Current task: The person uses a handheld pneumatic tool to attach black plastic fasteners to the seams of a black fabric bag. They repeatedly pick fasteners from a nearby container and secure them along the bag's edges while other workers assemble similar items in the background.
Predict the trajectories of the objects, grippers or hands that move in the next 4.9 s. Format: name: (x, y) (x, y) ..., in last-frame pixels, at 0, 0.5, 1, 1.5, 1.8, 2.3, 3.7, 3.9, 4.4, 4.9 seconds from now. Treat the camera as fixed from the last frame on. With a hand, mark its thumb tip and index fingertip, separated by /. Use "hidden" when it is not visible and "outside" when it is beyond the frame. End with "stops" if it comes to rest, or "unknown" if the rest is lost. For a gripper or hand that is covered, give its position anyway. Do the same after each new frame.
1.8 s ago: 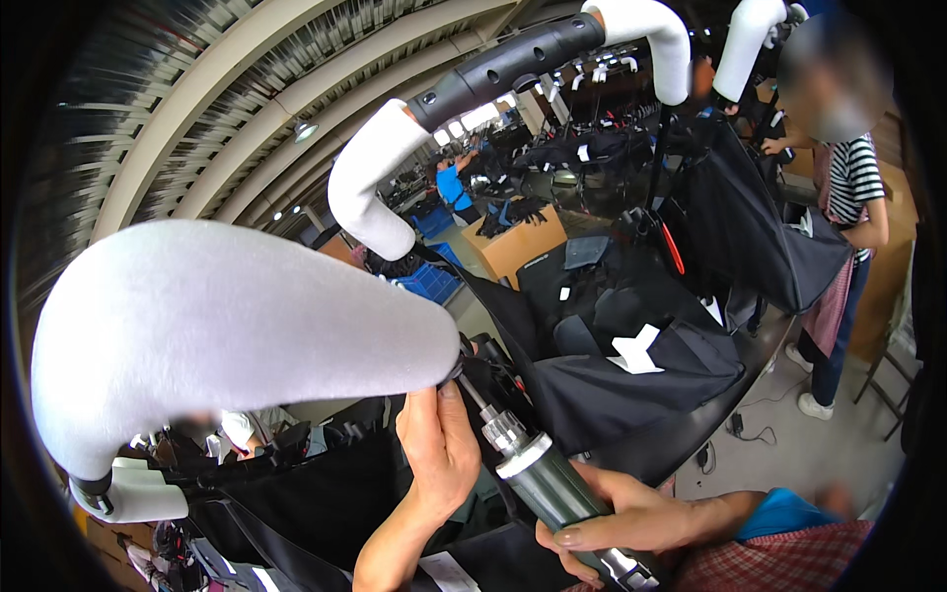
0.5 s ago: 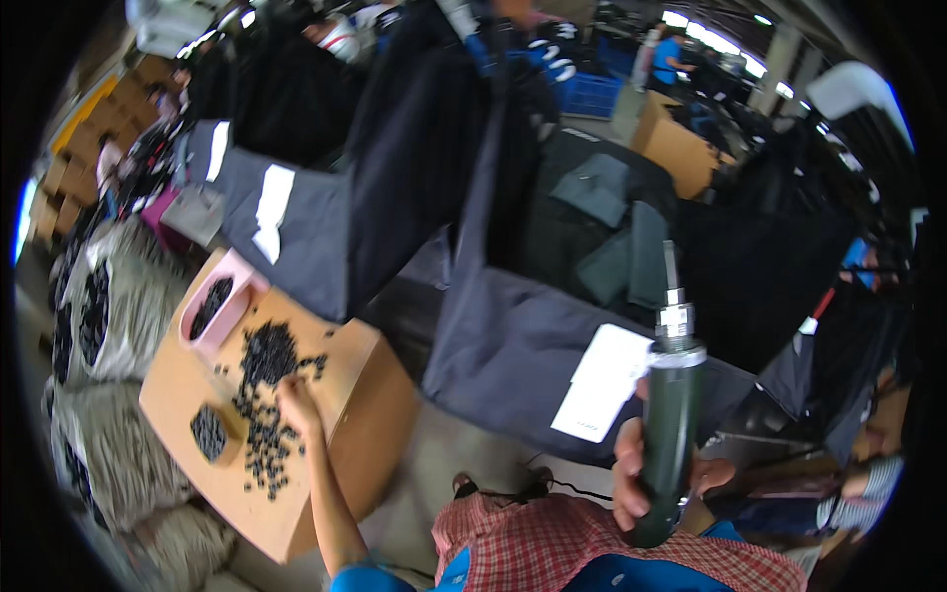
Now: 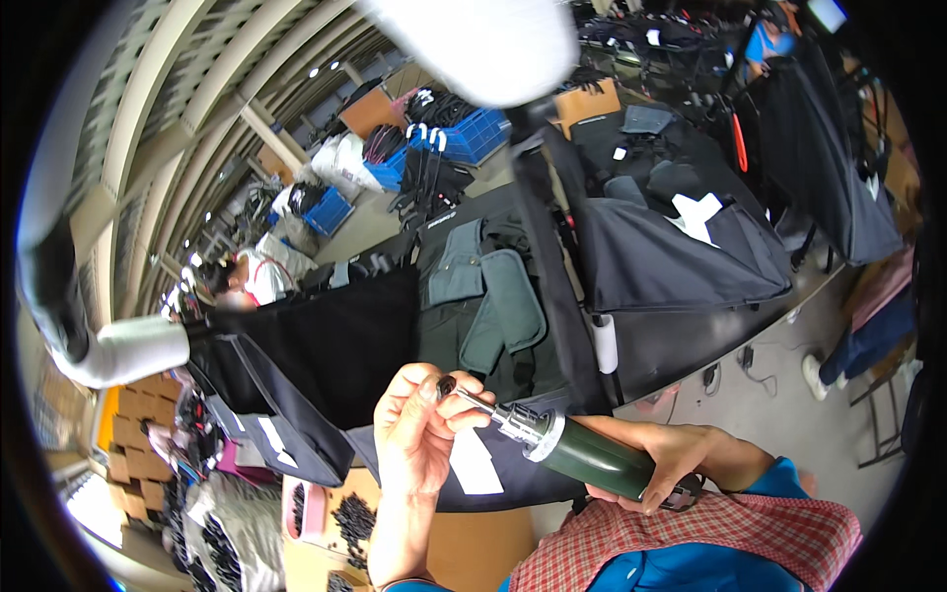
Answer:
green powered screwdriver: (589, 454) (627, 435) (669, 242) (585, 131) (562, 120) (556, 134) (601, 131) (599, 121) (583, 134) (596, 136)
black fabric stroller with foam-wrapped handle: (436, 348) (436, 348) (436, 348) (471, 335) (441, 339) (406, 354) (421, 365) (424, 360) (437, 375) (435, 361)
small black plastic fastener: (445, 385) (513, 365) (655, 93) (593, 44) (546, 15) (511, 27) (573, 3) outside (549, 12) (566, 19)
left hand: (419, 381)/(440, 381) (510, 346)/(511, 352) (600, 314)/(569, 257) (575, 257)/(539, 201) (635, 427)/(632, 418) (631, 413)/(629, 407) (514, 177)/(518, 179) (525, 182)/(534, 176) (541, 199)/(532, 190) (532, 198)/(526, 187)
right hand: (641, 519)/(559, 431) (649, 509)/(613, 394) (646, 294)/(675, 206) (553, 189)/(563, 159) (543, 180)/(551, 170) (552, 193)/(557, 173) (580, 175)/(577, 153) (580, 161)/(576, 144) (565, 179)/(564, 156) (570, 185)/(572, 159)

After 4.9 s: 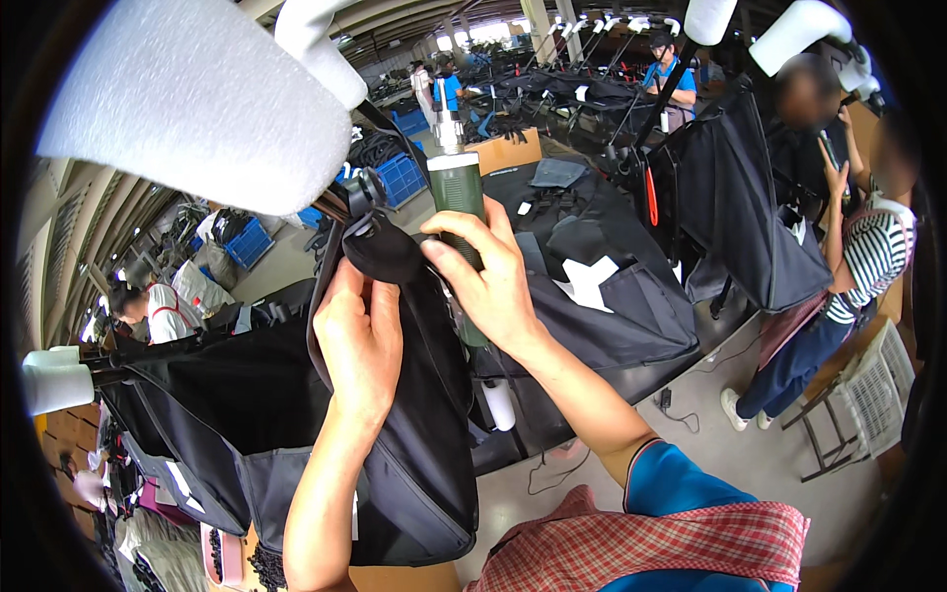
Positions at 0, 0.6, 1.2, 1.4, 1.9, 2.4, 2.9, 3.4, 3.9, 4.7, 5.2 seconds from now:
green powered screwdriver: (459, 204) (440, 201) (504, 384) (499, 379) (468, 392) (489, 348) (329, 406) (246, 430) (270, 459) (654, 441) (602, 485)
black fabric stroller with foam-wrapped handle: (311, 422) (322, 414) (316, 426) (309, 419) (301, 412) (330, 411) (307, 399) (207, 450) (198, 473) (198, 490) (198, 490)
black fabric stroller with foam-wrapped handle: (570, 266) (570, 266) (570, 266) (570, 266) (570, 266) (570, 266) (570, 266) (570, 266) (570, 266) (504, 307) (410, 388)
small black plastic fastener: (441, 74) (423, 74) (400, 264) (404, 259) hidden hidden hidden hidden hidden hidden hidden
left hand: (385, 272)/(380, 260) (384, 260)/(389, 220) (382, 258)/(391, 225) (385, 260)/(394, 228) (387, 259)/(398, 227) (314, 322)/(309, 300) (250, 338)/(248, 333) (176, 427)/(173, 416) (160, 488)/(163, 474) (419, 301)/(413, 299) (350, 426)/(349, 420)
right hand: (426, 258)/(430, 229) (404, 265)/(415, 220) (512, 465)/(494, 329) (505, 459)/(492, 325) (461, 447)/(467, 324) (474, 364)/(490, 308) (440, 356)/(428, 348) (247, 438)/(257, 404) (262, 473)/(264, 434) (649, 428)/(668, 409) (588, 472)/(610, 441)

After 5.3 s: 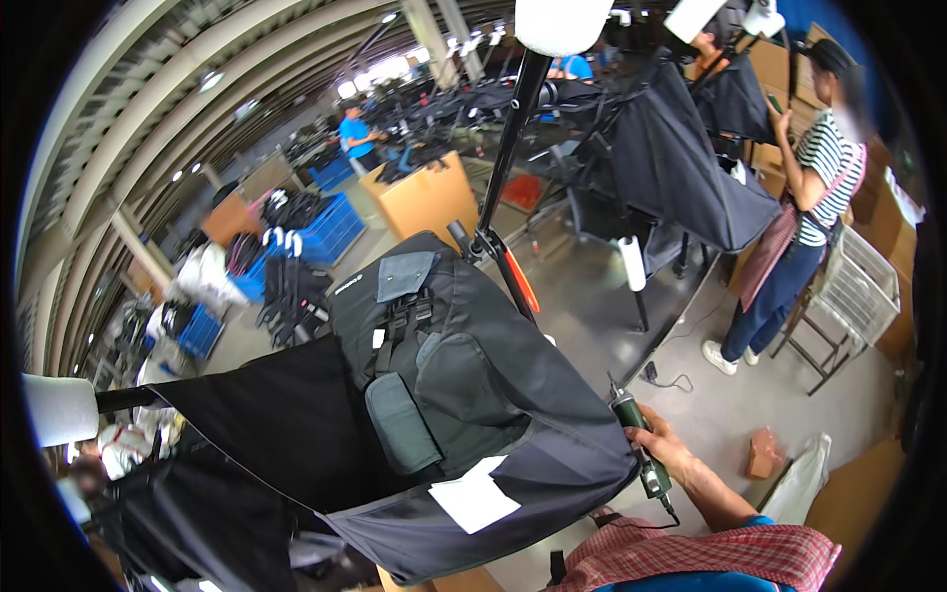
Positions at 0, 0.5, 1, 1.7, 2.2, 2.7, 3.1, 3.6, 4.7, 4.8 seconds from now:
green powered screwdriver: (636, 432) (591, 550) outside outside outside outside (618, 400) (503, 269) (503, 289) (497, 293)
black fabric stroller with foam-wrapped handle: (429, 407) (415, 459) (416, 459) (416, 459) (416, 459) (416, 459) (400, 448) (334, 378) (324, 397) (321, 402)
small black plastic fastener: hidden hidden hidden outside outside (548, 487) (638, 282) hidden hidden hidden
left hand: (379, 479)/(374, 475) (336, 477)/(325, 467) outside outside outside outside (507, 539)/(479, 509) (425, 490)/(432, 485) (531, 477)/(530, 476) (534, 476)/(532, 476)
right hand: (627, 434)/(631, 405) (584, 547)/(578, 538) (525, 575)/outside outside outside outside/(564, 574) (610, 417)/(604, 384) (514, 261)/(469, 267) (500, 265)/(459, 235) (494, 265)/(454, 237)

